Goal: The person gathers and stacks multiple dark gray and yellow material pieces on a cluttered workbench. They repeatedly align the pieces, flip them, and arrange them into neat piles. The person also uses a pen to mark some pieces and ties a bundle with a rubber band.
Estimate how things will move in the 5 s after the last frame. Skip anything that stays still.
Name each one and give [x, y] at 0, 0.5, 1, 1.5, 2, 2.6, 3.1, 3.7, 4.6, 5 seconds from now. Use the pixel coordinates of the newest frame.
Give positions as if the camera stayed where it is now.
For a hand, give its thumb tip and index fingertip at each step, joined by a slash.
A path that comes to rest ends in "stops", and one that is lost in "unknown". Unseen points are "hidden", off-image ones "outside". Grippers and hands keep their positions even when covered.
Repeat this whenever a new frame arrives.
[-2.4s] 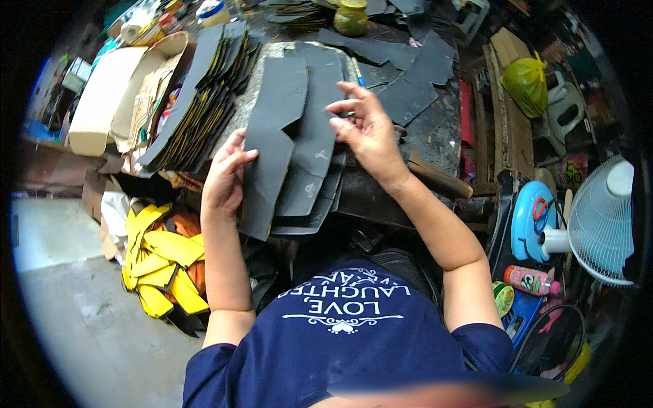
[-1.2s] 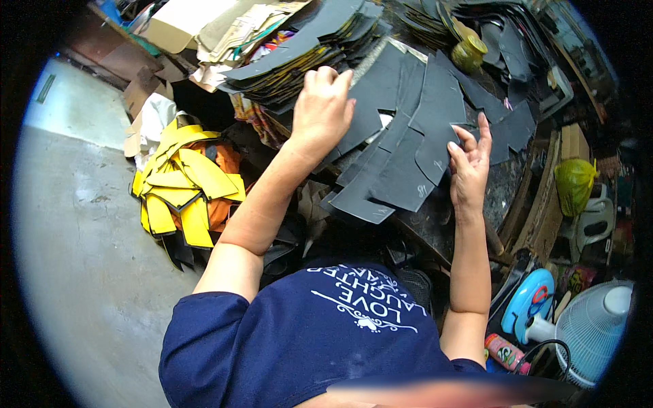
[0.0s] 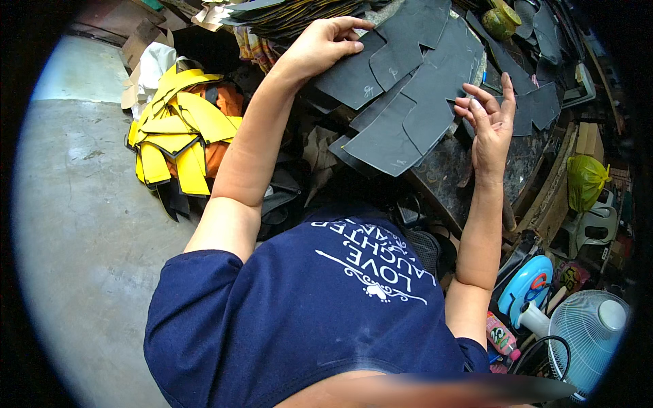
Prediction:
dark gray panel with yellow backing: [386, 51] [374, 51] [377, 53] [440, 92] [435, 128] [432, 129] [426, 137] [422, 141] [455, 130] [453, 124]
left hand: [363, 47]/[375, 29] [339, 55]/[347, 38] [365, 36]/[375, 17] [425, 77]/[429, 71] [448, 84]/[456, 72] [452, 83]/[458, 78] [450, 115]/[461, 107] [449, 113]/[450, 95] [409, 116]/[418, 55] [419, 108]/[425, 94]
right hand: [474, 98]/[500, 75] [472, 101]/[499, 76] [494, 95]/[461, 84] [481, 106]/[494, 81] [453, 120]/[468, 99] [452, 121]/[460, 95] [474, 131]/[481, 98] [456, 129]/[465, 116] [509, 123]/[510, 116] [509, 125]/[509, 116]

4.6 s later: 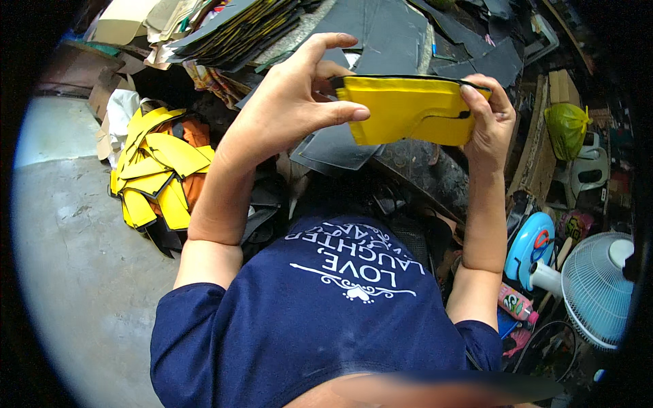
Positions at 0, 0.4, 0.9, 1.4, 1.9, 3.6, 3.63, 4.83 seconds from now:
dark gray panel with yellow backing: [410, 109] [408, 104] [390, 110] [402, 137] [332, 39] [311, 56] stops
dark gray panel with yellow backing: [393, 46] [393, 46] [393, 46] [393, 46] [393, 46] [380, 58] [382, 58] [397, 52]
left hand: [356, 108]/[353, 45] [364, 98]/[370, 82] [323, 57]/[346, 73] [348, 85]/[361, 51] [238, 84]/[241, 57] [381, 121]/[361, 65] [384, 125]/[364, 66] [379, 122]/[376, 70]
right hand: [464, 88]/[464, 81] [465, 90]/[464, 82] [459, 76]/[448, 57] [421, 98]/[437, 63] [468, 88]/[473, 68] [441, 93]/[439, 75] stops

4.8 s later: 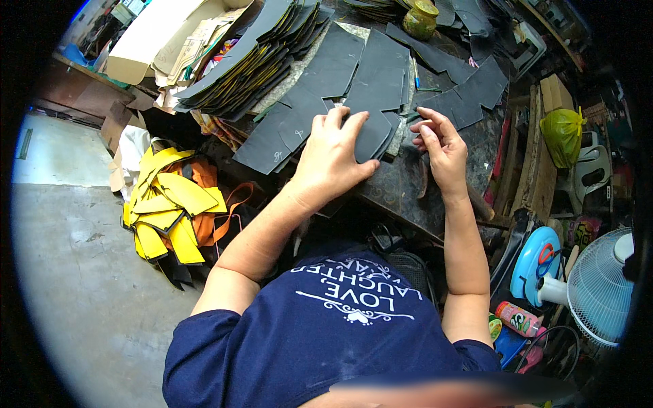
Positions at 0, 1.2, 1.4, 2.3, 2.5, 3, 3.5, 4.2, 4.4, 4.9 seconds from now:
dark gray panel with yellow backing: [377, 94] [309, 86] [313, 89] [301, 111] [303, 106] [294, 111] stops
dark gray panel with yellow backing: hidden [369, 118] [369, 118] [369, 118] [369, 118] [373, 114] [305, 52] [322, 139] [352, 136] [378, 126]
left hand: [368, 161]/[361, 112] [297, 137]/[292, 90] [308, 146]/[293, 90] [298, 158]/[274, 101] [298, 144]/[278, 97] [361, 163]/[350, 108] [268, 109]/[240, 48] [295, 181]/[269, 120] [345, 214]/[329, 158] [354, 181]/[346, 123]
right hand: [423, 127]/[419, 109] [426, 130]/[432, 101] [426, 130]/[432, 101] [427, 125]/[434, 97] [427, 125]/[435, 97] stops

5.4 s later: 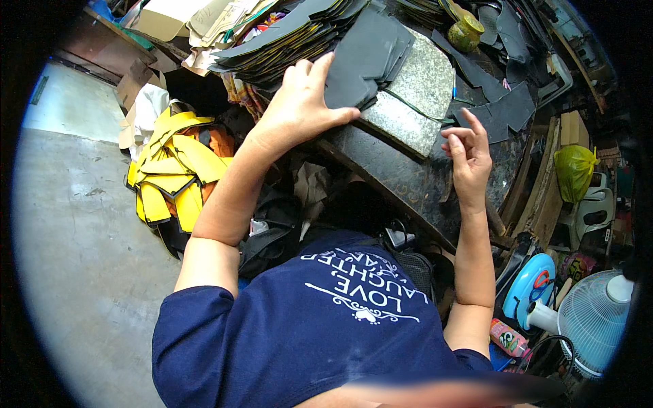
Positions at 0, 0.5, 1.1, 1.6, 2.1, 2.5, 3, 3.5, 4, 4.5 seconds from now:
small stack of gray and yellow panels: hidden [353, 92] [406, 79] [377, 88] [378, 91] [379, 90] [386, 96] [378, 91] stops
notched dark gray panel: [505, 112] [505, 112] [505, 112] [505, 112] [505, 112] [505, 112] [505, 112] [493, 118] [497, 124] [511, 100]
thin green tying strip: [413, 107] [413, 107] [413, 107] [419, 112] [436, 118] [442, 117] [457, 97] stops
left hand: [349, 111]/[327, 53] [357, 87]/[332, 56] [363, 89]/[383, 55] [372, 87]/[376, 69] [373, 96]/[362, 63] [371, 98]/[361, 60] [379, 101]/[371, 67] [375, 92]/[355, 64] [364, 81]/[357, 69] [364, 82]/[356, 71]
right hand: [452, 135]/[462, 109] [398, 97]/[409, 82] [398, 106]/[399, 86] [433, 117]/[428, 98] [441, 135]/[443, 118] [433, 130]/[435, 111] [438, 125]/[441, 111] [501, 115]/[498, 94] [511, 104]/[510, 98] [478, 81]/[487, 63]

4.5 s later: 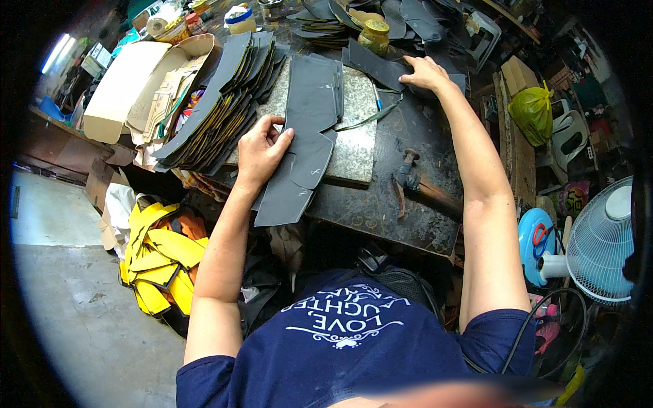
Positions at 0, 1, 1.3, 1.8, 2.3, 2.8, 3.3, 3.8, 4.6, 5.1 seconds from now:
small stack of gray and yellow panels: [306, 135] [306, 135] [306, 135] [306, 135] [308, 131] [295, 140] [295, 140] [295, 140] [297, 132] [319, 122]
notched dark gray panel: [441, 82] [352, 104] [307, 168] [299, 130] [306, 126] hidden hidden hidden hidden hidden
notched dark gray panel: [383, 66] [344, 101] [307, 170] [302, 132] hidden hidden hidden hidden hidden hidden
thin green tying strip: [365, 120] [365, 120] [365, 120] [365, 120] [365, 120] [357, 131] [349, 141] [364, 141] [344, 147] [265, 129]
left hand: [290, 132]/[281, 123] [287, 112]/[250, 59] [312, 155]/[307, 109] [298, 123]/[268, 95] [314, 116]/[287, 96] [298, 157]/[284, 127] [263, 152]/[269, 130] [266, 108]/[263, 106] [269, 136]/[271, 126] [266, 107]/[261, 102]
right hand: [403, 79]/[406, 56] [409, 71]/[389, 54] [334, 105]/[320, 100] [346, 121]/[355, 95] [323, 123]/[338, 105] [390, 118]/[384, 96] [367, 146]/[362, 123] [310, 176]/[299, 147] [299, 207]/[254, 189] [337, 169]/[315, 152]

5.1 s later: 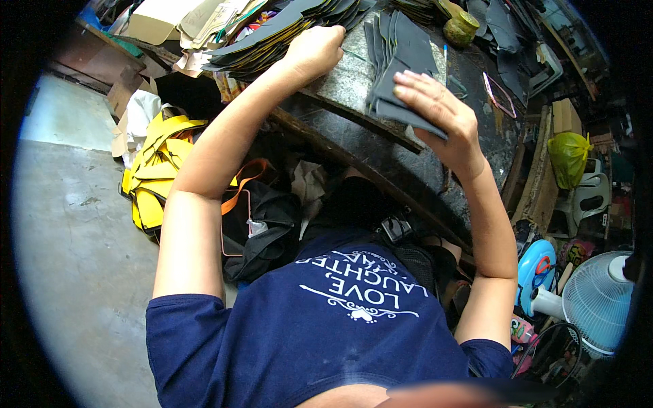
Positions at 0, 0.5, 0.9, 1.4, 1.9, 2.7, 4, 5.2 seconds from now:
small stack of gray and yellow panels: [403, 71] [403, 94] [398, 98] stops
thick stack of gray and yellow panels: [273, 36] [273, 36] [273, 36] [273, 36] [293, 32] [317, 36] [409, 86] [413, 93]
thin green tying strip: [352, 56] [356, 82] [338, 80] [338, 80] [338, 80] [338, 80] hidden [439, 84]
left hand: [338, 46]/[335, 40] [317, 74]/[311, 66] [407, 69]/[372, 45] [363, 40]/[350, 16] [284, 31]/[275, 18] [325, 39]/[312, 46] [417, 93]/[391, 78] [409, 69]/[415, 60]
right hand: [405, 122]/[393, 96] [396, 202]/[382, 123] [420, 54]/[425, 50] [447, 78]/[446, 59] [450, 99]/[457, 77] [331, 40]/[341, 36] [421, 96]/[429, 75] [441, 66]/[445, 61]

